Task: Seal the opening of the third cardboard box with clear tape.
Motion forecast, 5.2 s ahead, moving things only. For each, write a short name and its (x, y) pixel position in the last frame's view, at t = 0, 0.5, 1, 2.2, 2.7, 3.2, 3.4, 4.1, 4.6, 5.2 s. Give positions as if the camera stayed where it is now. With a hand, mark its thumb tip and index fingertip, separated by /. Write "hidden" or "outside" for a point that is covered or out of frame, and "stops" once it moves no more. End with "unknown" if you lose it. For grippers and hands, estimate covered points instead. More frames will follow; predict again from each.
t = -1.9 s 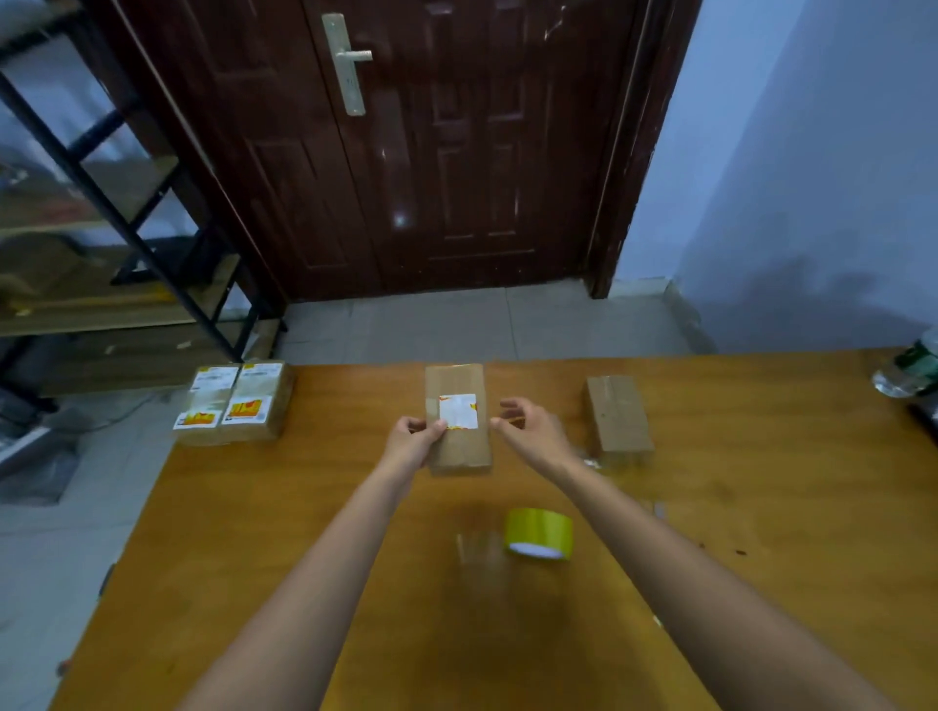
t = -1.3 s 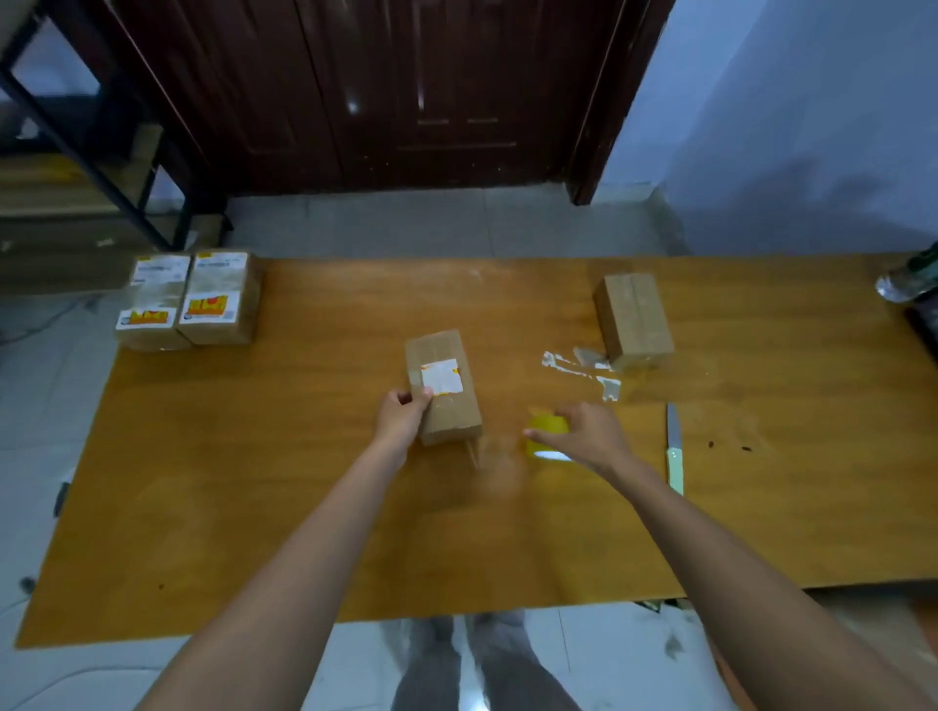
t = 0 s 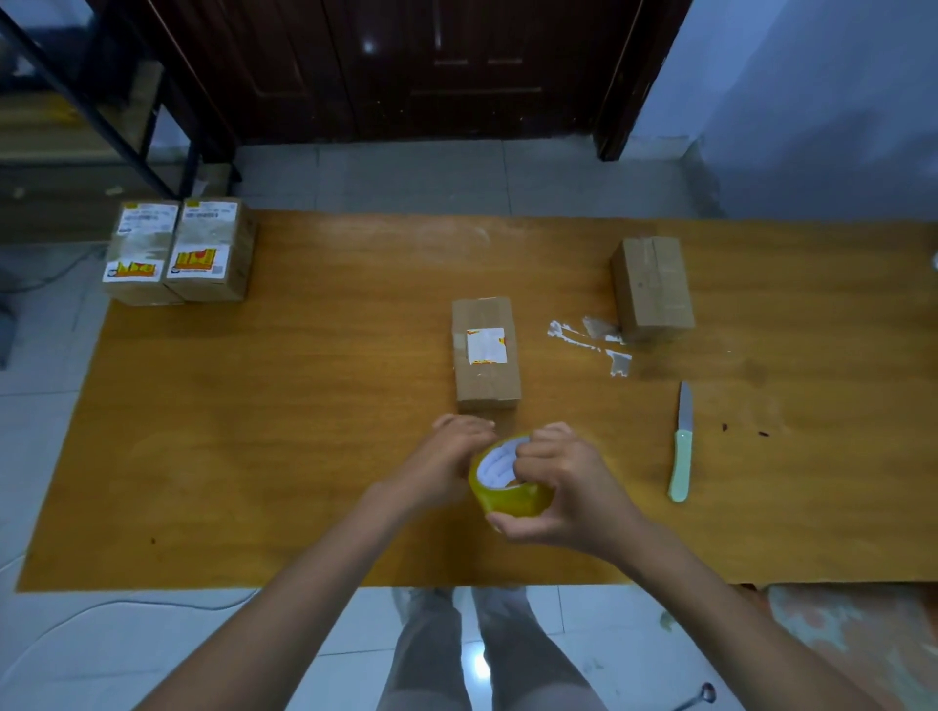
cardboard box with small white label: (485, 352) (485, 352) (485, 352) (485, 352) (485, 352) (485, 352) (485, 352) (495, 345) (478, 362) (441, 399)
yellowish roll of clear tape: (510, 476) (621, 416) (637, 368) (592, 365) (573, 330) (570, 337) (566, 340) (573, 346) (568, 368) (525, 408)
left hand: (481, 474)/(502, 443) (460, 469)/(466, 455) (459, 405)/(464, 382) (445, 380)/(434, 364) (441, 349)/(426, 333) (445, 356)/(433, 341) (445, 356)/(439, 345) (531, 376)/(459, 335) (510, 401)/(440, 357) (484, 437)/(400, 395)
right hand: (488, 511)/(519, 497) (602, 412)/(647, 427) (631, 354)/(637, 373) (601, 354)/(607, 373) (576, 313)/(584, 324) (568, 321)/(576, 337) (565, 323)/(573, 335) (572, 327)/(572, 336) (563, 386)/(582, 352) (538, 429)/(545, 386)

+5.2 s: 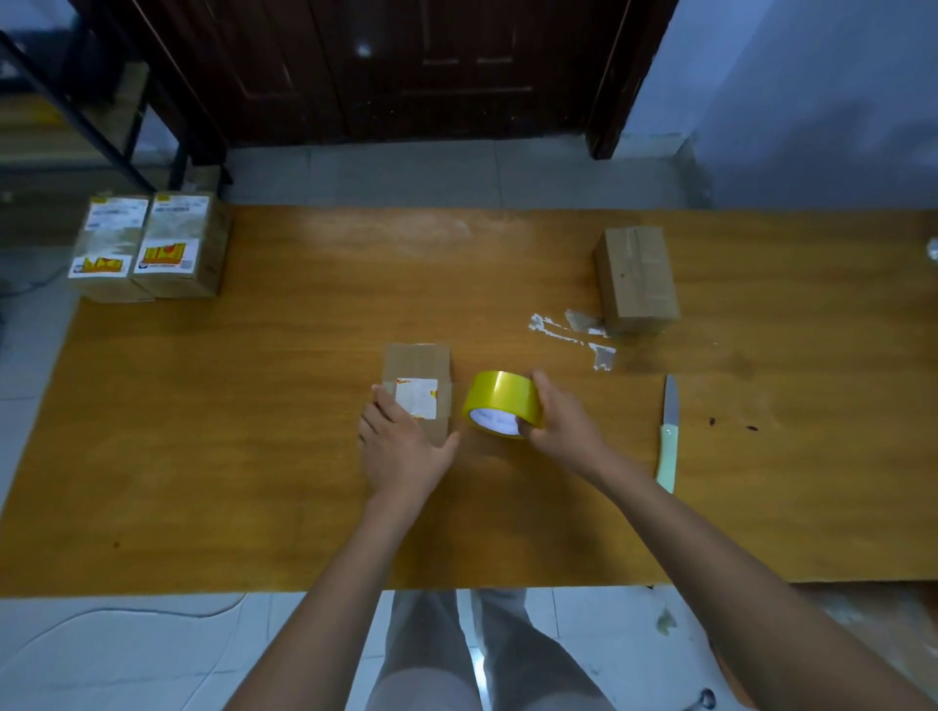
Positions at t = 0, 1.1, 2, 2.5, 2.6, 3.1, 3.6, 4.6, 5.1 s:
cardboard box with small white label: (416, 394) (420, 409) (406, 412) (408, 411) (408, 412) (394, 414) stops
yellowish roll of clear tape: (503, 403) (506, 409) (579, 413) (590, 403) (603, 405) (613, 407) (590, 405) stops
knife with pale green handle: (668, 435) (668, 435) (668, 435) (668, 435) (668, 435) (668, 435) (668, 435) (482, 428) (436, 442)
left hand: (460, 433)/(374, 391) (425, 362)/(415, 359) (408, 364)/(398, 356) (410, 365)/(399, 358) (408, 363)/(398, 358) (391, 367)/(380, 360) (392, 368)/(380, 363) stops
right hand: (517, 424)/(524, 380) (524, 430)/(526, 382) (598, 433)/(602, 390) (626, 421)/(622, 386) (649, 420)/(637, 391) (639, 428)/(639, 389) (634, 443)/(676, 403) (479, 451)/(488, 454) (432, 462)/(438, 471)

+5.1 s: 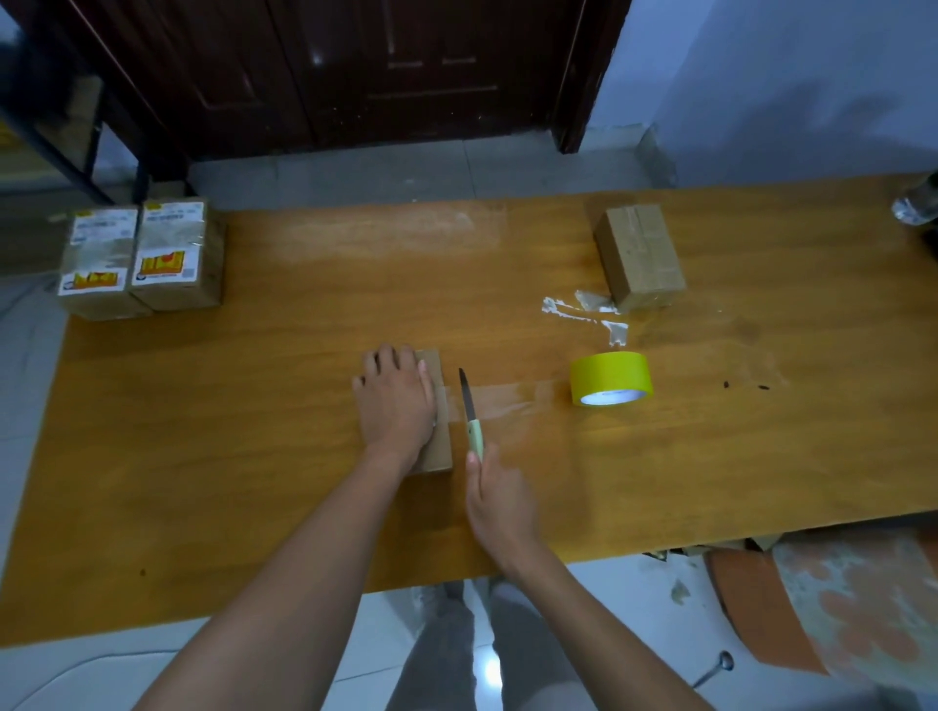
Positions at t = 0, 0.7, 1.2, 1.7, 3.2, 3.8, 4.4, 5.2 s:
cardboard box with small white label: (422, 412) (424, 411) (423, 411) (421, 412) (531, 360) (526, 318) (481, 324) (446, 351)
knife with pale green handle: (473, 428) (470, 435) (474, 441) (492, 418) (685, 381) stops
left hand: (417, 365)/(402, 363) (417, 365)/(402, 361) (415, 365)/(402, 363) (413, 367)/(401, 361) (526, 294)/(446, 296) (506, 297)/(497, 301) (471, 290)/(460, 292) (412, 311)/(424, 318)
right hand: (470, 449)/(474, 458) (465, 461)/(473, 469) (469, 471)/(473, 477) (484, 447)/(484, 459) (555, 304)/(525, 339) (566, 271)/(519, 298) (509, 282)/(496, 313) (460, 315)/(457, 318)

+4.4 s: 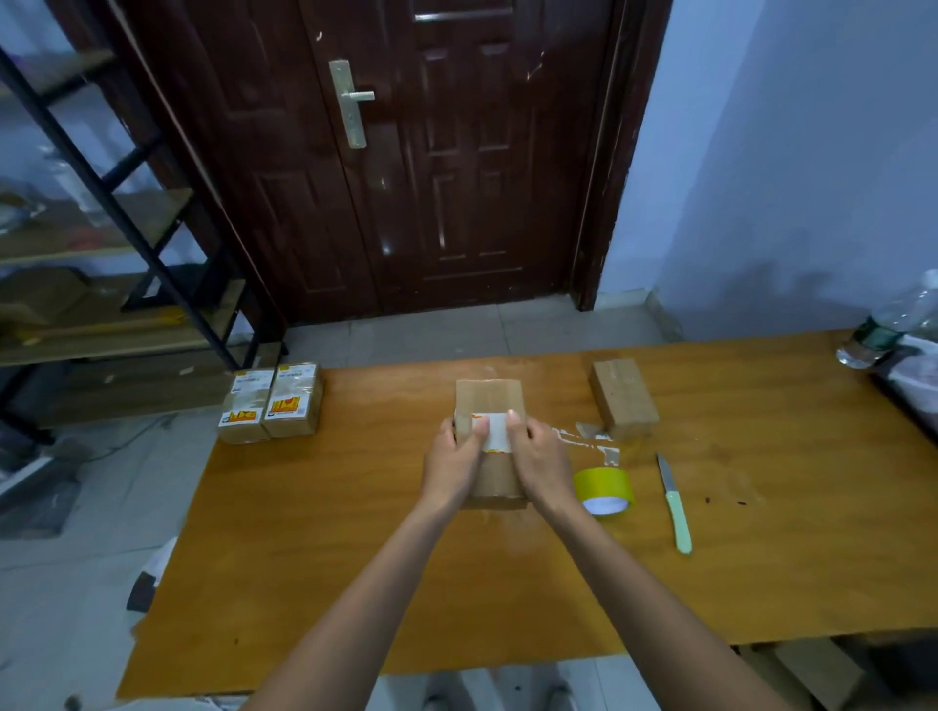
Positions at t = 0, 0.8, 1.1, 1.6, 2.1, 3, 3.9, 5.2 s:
cardboard box with small white label: (491, 441) (470, 458) (473, 465) (437, 509) (451, 495) (454, 487) stops
yellowish roll of clear tape: (602, 491) (602, 491) (602, 491) (588, 494) (586, 508) (579, 477) (540, 477) (549, 475)
left hand: (485, 420)/(479, 421) (449, 433)/(457, 438) (445, 434)/(453, 445) (412, 485)/(412, 494) (431, 475)/(433, 496) (504, 499)/(513, 502) (409, 508)/(405, 507) (419, 487)/(406, 480)
right hand: (506, 415)/(501, 434) (477, 435)/(477, 438) (494, 438)/(485, 455) (566, 475)/(588, 474) (565, 495)/(588, 498) (560, 486)/(580, 476) (517, 465)/(553, 471) (531, 462)/(550, 471)

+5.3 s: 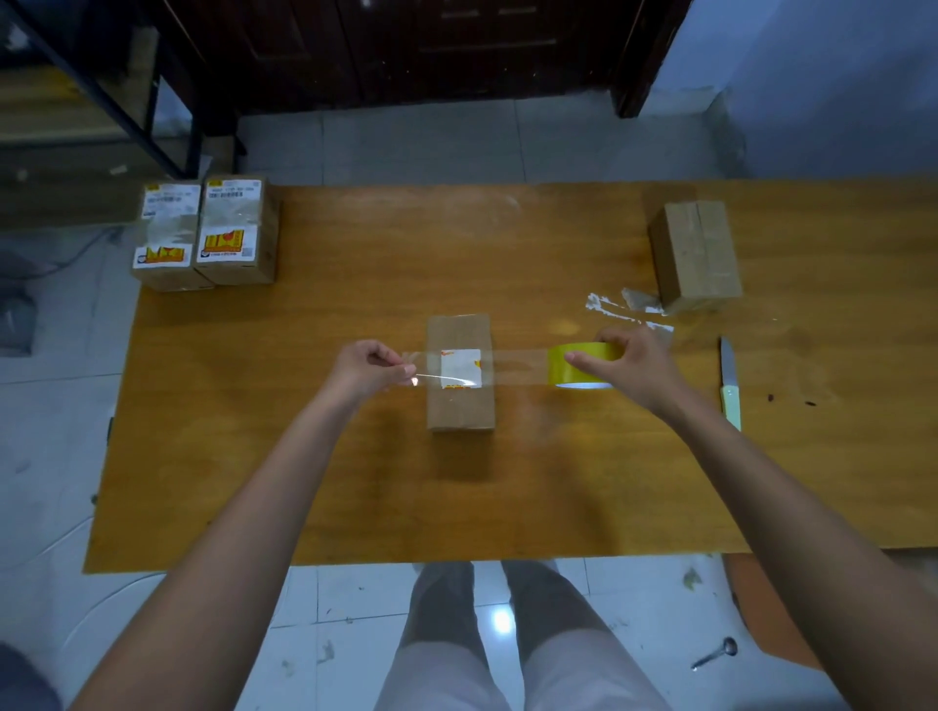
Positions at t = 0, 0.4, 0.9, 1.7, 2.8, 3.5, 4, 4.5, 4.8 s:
cardboard box with small white label: (460, 371) (460, 371) (466, 370) (471, 363) (467, 322) (459, 273) (488, 275) (490, 271) (503, 270)
yellowish roll of clear tape: (583, 365) (574, 365) (578, 365) (584, 367) (598, 332) (622, 303) (584, 316) (543, 319) hidden
left hand: (413, 373)/(395, 364) (409, 373)/(401, 367) (486, 385)/(432, 364) (503, 392)/(447, 350) (506, 362)/(412, 319) (485, 294)/(431, 271) (493, 297)/(514, 290) (453, 282)/(529, 257) (458, 281)/(510, 259)
right hand: (566, 353)/(590, 367) (558, 353)/(577, 354) (562, 350)/(584, 341) (572, 350)/(592, 354) (621, 346)/(626, 313) (667, 297)/(640, 266) (636, 303)/(602, 269) (552, 293)/(548, 267) (563, 279)/(563, 273)

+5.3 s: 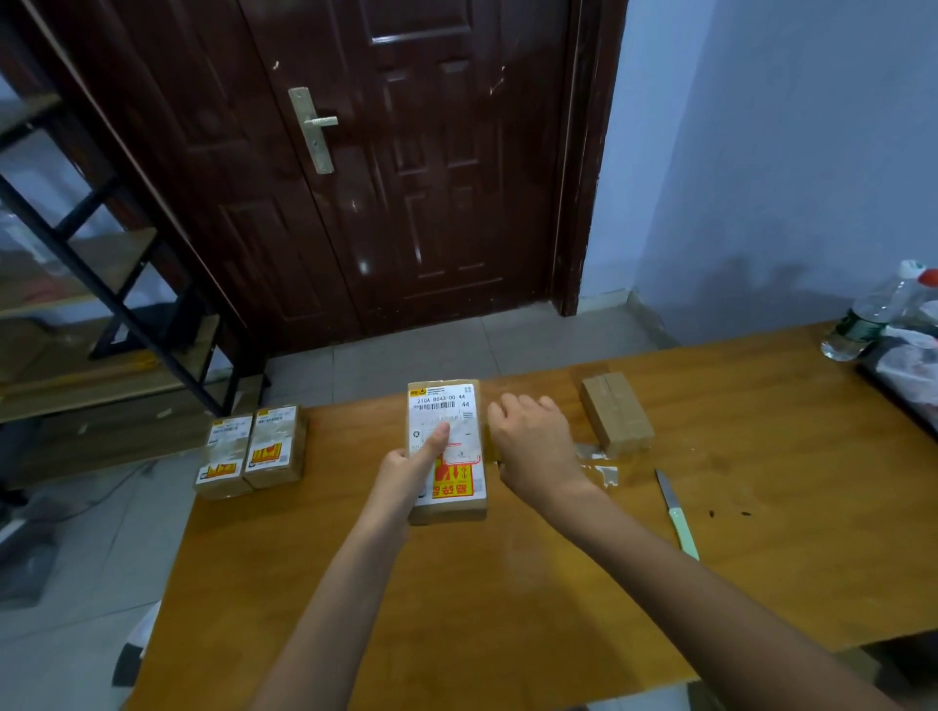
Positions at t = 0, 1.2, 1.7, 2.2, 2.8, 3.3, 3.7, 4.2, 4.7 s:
cardboard box with small white label: (447, 449) (415, 415) (432, 419) (466, 443) (445, 445) (425, 429) (436, 432) (421, 420) (414, 420)
yellowish roll of clear tape: hidden (508, 427) (482, 439) (496, 428) (514, 414) (530, 387) (524, 413) (532, 427) (529, 379)
left hand: (450, 427)/(454, 451) (383, 400)/(426, 390) (407, 401)/(457, 399) (439, 428)/(447, 460) (447, 467)/(445, 456) (433, 451)/(422, 443) (430, 448)/(444, 440) (412, 439)/(429, 429) (425, 442)/(406, 435)
right hand: (499, 446)/(497, 427) (547, 428)/(524, 401) (509, 427)/(487, 407) (508, 431)/(500, 417) (550, 409)/(538, 387) (572, 376)/(553, 357) (569, 410)/(546, 392) (557, 413)/(538, 397) (561, 359)/(542, 349)

